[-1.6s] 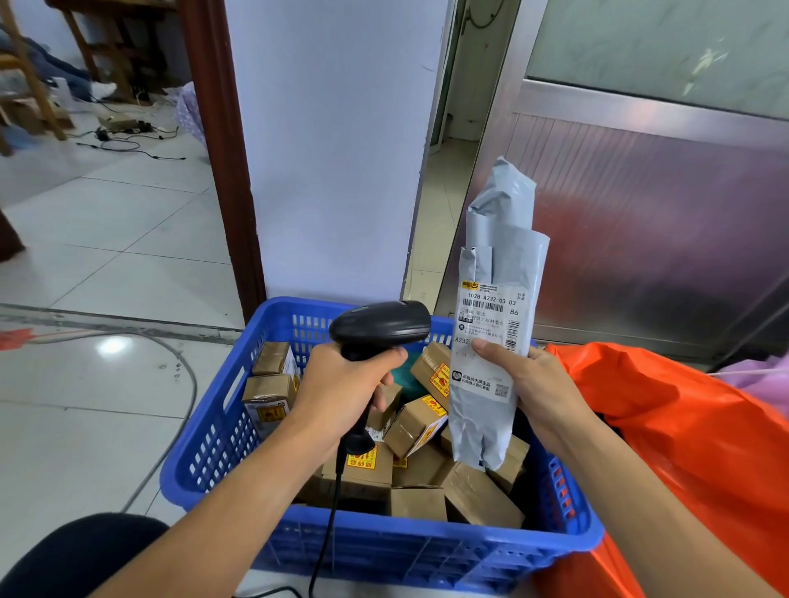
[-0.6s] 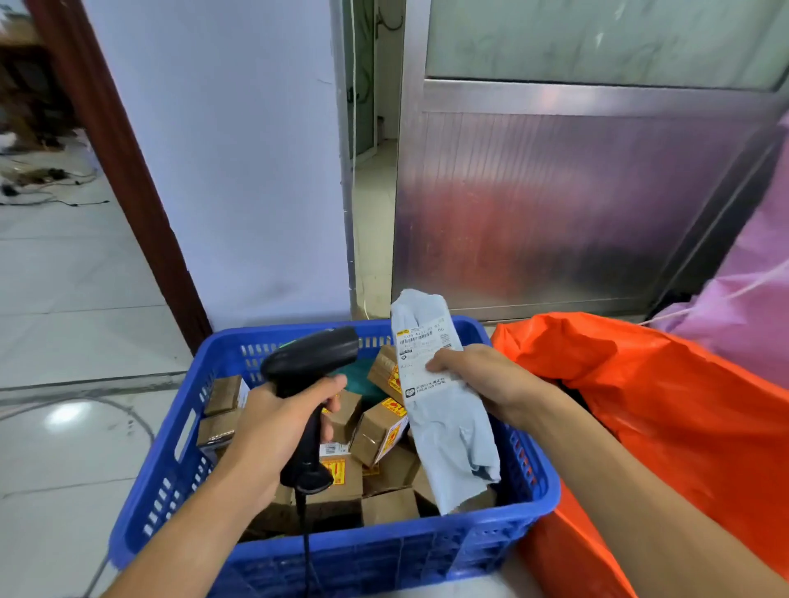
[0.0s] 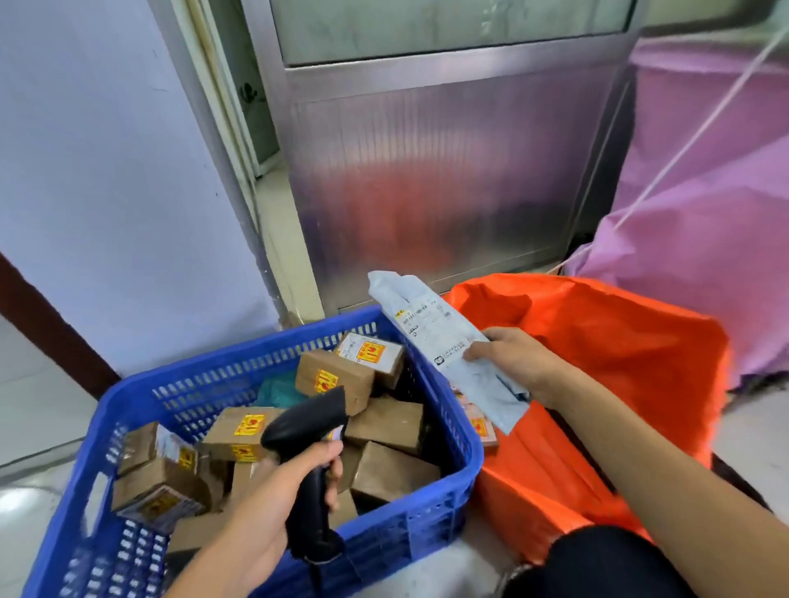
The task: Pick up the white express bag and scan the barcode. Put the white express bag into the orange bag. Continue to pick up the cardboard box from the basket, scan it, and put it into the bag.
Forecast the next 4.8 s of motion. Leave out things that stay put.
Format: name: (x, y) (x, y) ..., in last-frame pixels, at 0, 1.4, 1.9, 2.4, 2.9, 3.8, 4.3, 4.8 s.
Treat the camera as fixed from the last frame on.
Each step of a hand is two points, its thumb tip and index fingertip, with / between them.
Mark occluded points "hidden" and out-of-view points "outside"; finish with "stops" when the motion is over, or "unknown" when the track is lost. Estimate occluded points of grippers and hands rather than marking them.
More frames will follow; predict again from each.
black barcode scanner: (304, 428) (439, 411) (440, 410) (430, 412) (245, 427) (133, 366) (83, 373) (157, 395)
white express bag: (446, 348) (514, 380) (501, 389) (456, 398) stops
cardboard box with label and fragile stickers: (313, 441) (313, 441) (313, 441) (313, 441) (313, 441) (308, 449) (298, 406) (317, 371)
left hand: (347, 452)/(342, 462) (462, 425)/(460, 445) (463, 426)/(462, 444) (449, 428)/(447, 446) (270, 447)/(266, 461) (149, 386)/(166, 401) (112, 392)/(122, 406) (183, 413)/(174, 436)
right hand: (468, 358)/(467, 358) (540, 405)/(534, 399) (534, 428)/(529, 424) (469, 368)/(472, 379) (373, 371)/(383, 373) (319, 439)/(284, 421) (286, 394)/(312, 366) (324, 326)/(348, 332)

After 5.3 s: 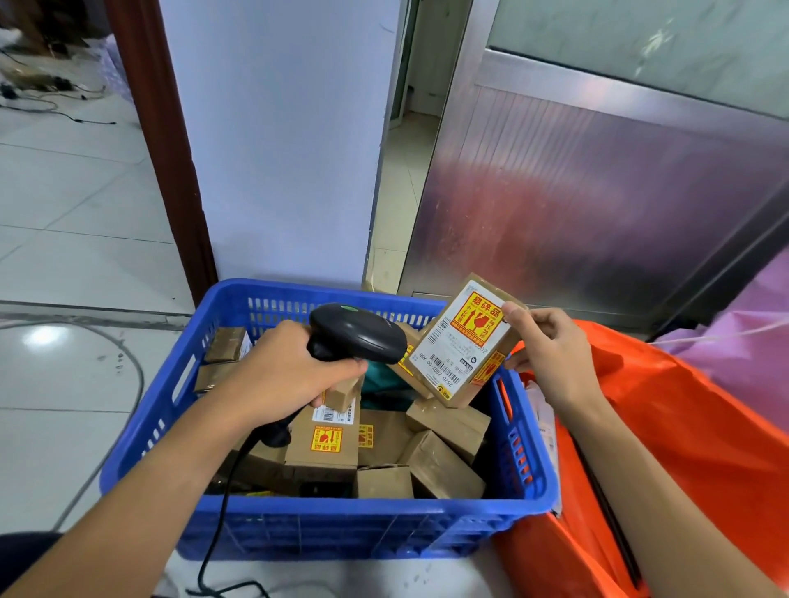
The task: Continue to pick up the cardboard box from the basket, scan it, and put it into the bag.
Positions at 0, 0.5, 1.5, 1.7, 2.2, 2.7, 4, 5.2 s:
black barcode scanner: (355, 334) (359, 343) (359, 344) (359, 344) (356, 330) (380, 348) (496, 426) (509, 432)
cardboard box with label and fragile stickers: (466, 342) (468, 341) (466, 345) (465, 345) (468, 336) (534, 330) (557, 521) (550, 495)
left hand: (365, 360)/(340, 383) (366, 370)/(343, 387) (364, 370)/(341, 391) (363, 372)/(344, 389) (368, 353)/(345, 377) (403, 378)/(390, 394) (518, 450)/(512, 468) (530, 457)/(523, 475)
right hand: (508, 302)/(514, 319) (509, 303)/(516, 321) (504, 305)/(512, 322) (504, 306)/(513, 323) (508, 313)/(519, 325) (561, 342)/(564, 336) (548, 546)/(552, 550) (574, 529)/(568, 523)

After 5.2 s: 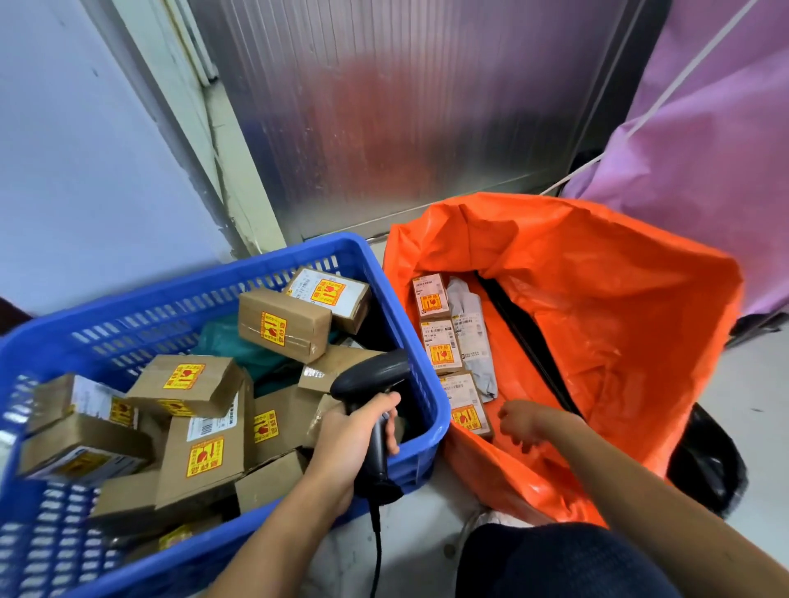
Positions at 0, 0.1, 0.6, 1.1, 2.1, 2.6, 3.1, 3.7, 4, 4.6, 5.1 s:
black barcode scanner: (370, 379) (371, 379) (201, 411) outside outside outside outside outside outside outside outside
cardboard box with label and fragile stickers: (284, 325) (284, 325) (284, 325) (284, 325) (270, 339) (182, 311) (132, 344) (113, 321) (160, 324) (236, 292) (249, 303)
left hand: (400, 397)/(397, 419) (400, 397)/(394, 419) (220, 448)/(221, 465) (31, 446)/(35, 464) outside/(7, 399) outside outside/(16, 393) outside/(2, 397) (15, 412)/(39, 403) outside/(13, 408) outside/(22, 415)
right hand: (504, 425)/(503, 418) (510, 412)/(515, 417) (392, 331)/(409, 352) (323, 345)/(331, 345) (278, 353)/(292, 330) (194, 341)/(197, 281) (199, 328)/(102, 272) (68, 308)/(111, 343) (38, 387)/(125, 311) (169, 330)/(216, 277) (190, 333)/(231, 288)

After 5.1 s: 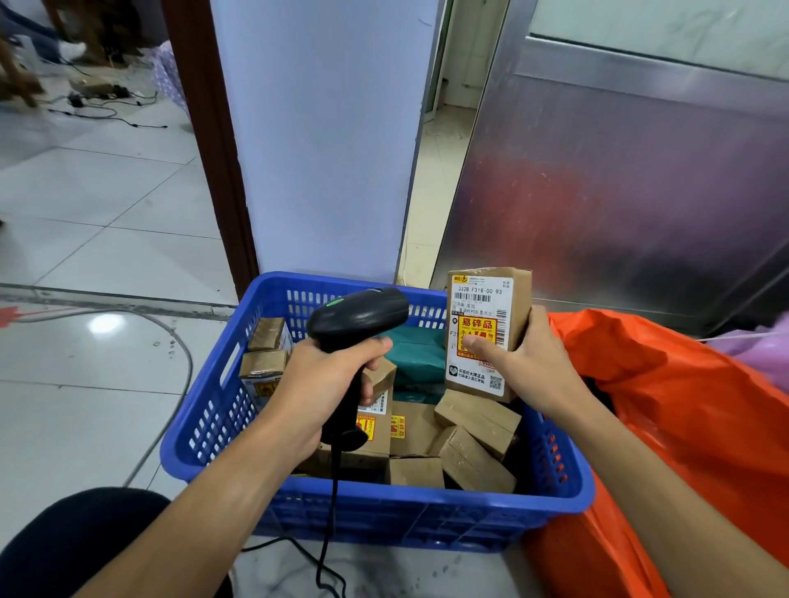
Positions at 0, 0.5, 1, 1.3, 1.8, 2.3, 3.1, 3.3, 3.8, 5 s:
black barcode scanner: (356, 318) (359, 322) (362, 325) (363, 324) (361, 324) (374, 335) (501, 410) (540, 417) (579, 434) (572, 425)
cardboard box with label and fragile stickers: (488, 332) (493, 333) (494, 334) (493, 334) (495, 331) (563, 333) (646, 461) (625, 472) (571, 433) (575, 377)
left hand: (388, 342)/(384, 347) (391, 348)/(384, 352) (396, 350)/(386, 363) (395, 350)/(387, 360) (395, 347)/(383, 362) (413, 361)/(396, 369) (522, 442)/(509, 444) (559, 440)/(546, 449) (593, 456)/(587, 475) (586, 450)/(581, 466)
right hand: (470, 339)/(501, 319) (472, 337)/(511, 320) (473, 339)/(511, 320) (473, 339)/(511, 320) (475, 339)/(512, 321) (563, 320)/(570, 320) (657, 452)/(647, 478) (632, 467)/(625, 495) (584, 450)/(578, 454) (612, 408)/(602, 412)

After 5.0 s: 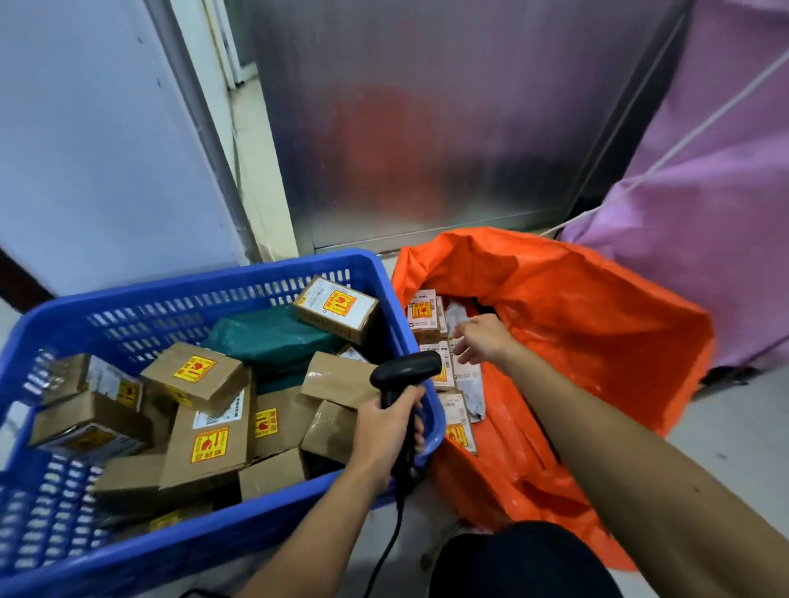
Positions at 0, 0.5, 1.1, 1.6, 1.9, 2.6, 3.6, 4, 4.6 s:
black barcode scanner: (406, 372) (223, 335) (95, 366) (93, 351) (91, 356) (88, 342) (6, 281) outside outside
cardboard box with large white label: (272, 475) (272, 475) (272, 475) (265, 480) (265, 478) (275, 475) (189, 287) (132, 320) (143, 365)
left hand: (422, 393)/(420, 411) (233, 364)/(234, 372) (109, 396)/(109, 407) (102, 381)/(108, 391) (101, 386)/(103, 402) (96, 371)/(110, 378) (64, 301)/(87, 301) (5, 291)/(42, 295) (34, 304)/(64, 310)
right hand: (461, 334)/(456, 341) (395, 315)/(395, 329) (242, 446)/(283, 438) (225, 489)/(269, 460) (233, 479)/(271, 448) (232, 471)/(278, 442) (247, 275)/(208, 308) (195, 301)/(180, 342) (105, 379)/(147, 348)

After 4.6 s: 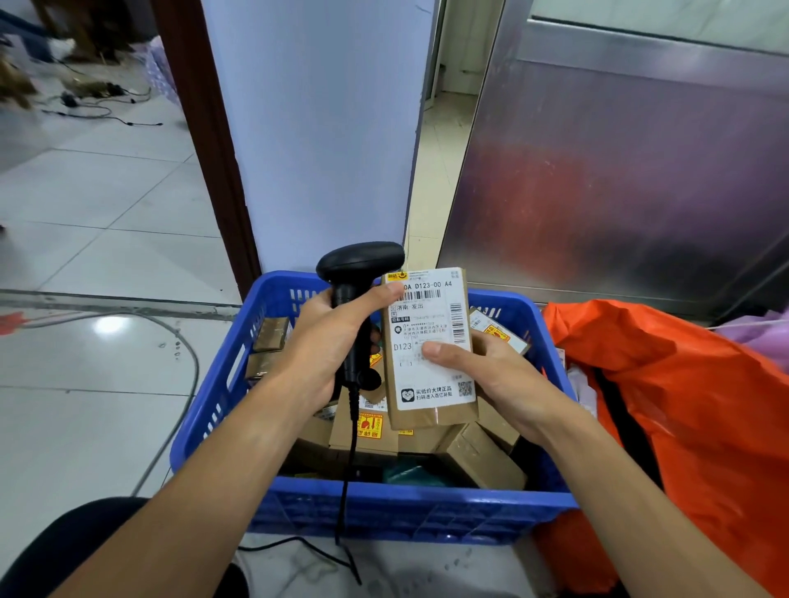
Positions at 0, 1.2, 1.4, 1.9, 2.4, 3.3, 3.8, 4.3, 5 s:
black barcode scanner: (359, 264) (376, 285) (373, 285) (372, 284) (378, 290) (518, 398) (591, 418) (582, 411) (593, 411)
cardboard box with large white label: (429, 346) (513, 295) (513, 294) (507, 297) (528, 309) (680, 439) (665, 483) (601, 444) (581, 425)
left hand: (395, 283)/(388, 290) (413, 309)/(412, 315) (411, 309)/(409, 316) (408, 308)/(407, 315) (413, 316)/(407, 321) (524, 429)/(518, 424) (594, 430)/(591, 452) (597, 423)/(573, 438) (594, 424)/(594, 443)
right hand: (426, 351)/(421, 334) (496, 294)/(524, 285) (498, 294)/(524, 286) (492, 298)/(518, 289) (511, 313)/(539, 296) (678, 419)/(667, 437) (661, 476)/(670, 489) (606, 450)/(600, 460) (599, 458)/(597, 466)

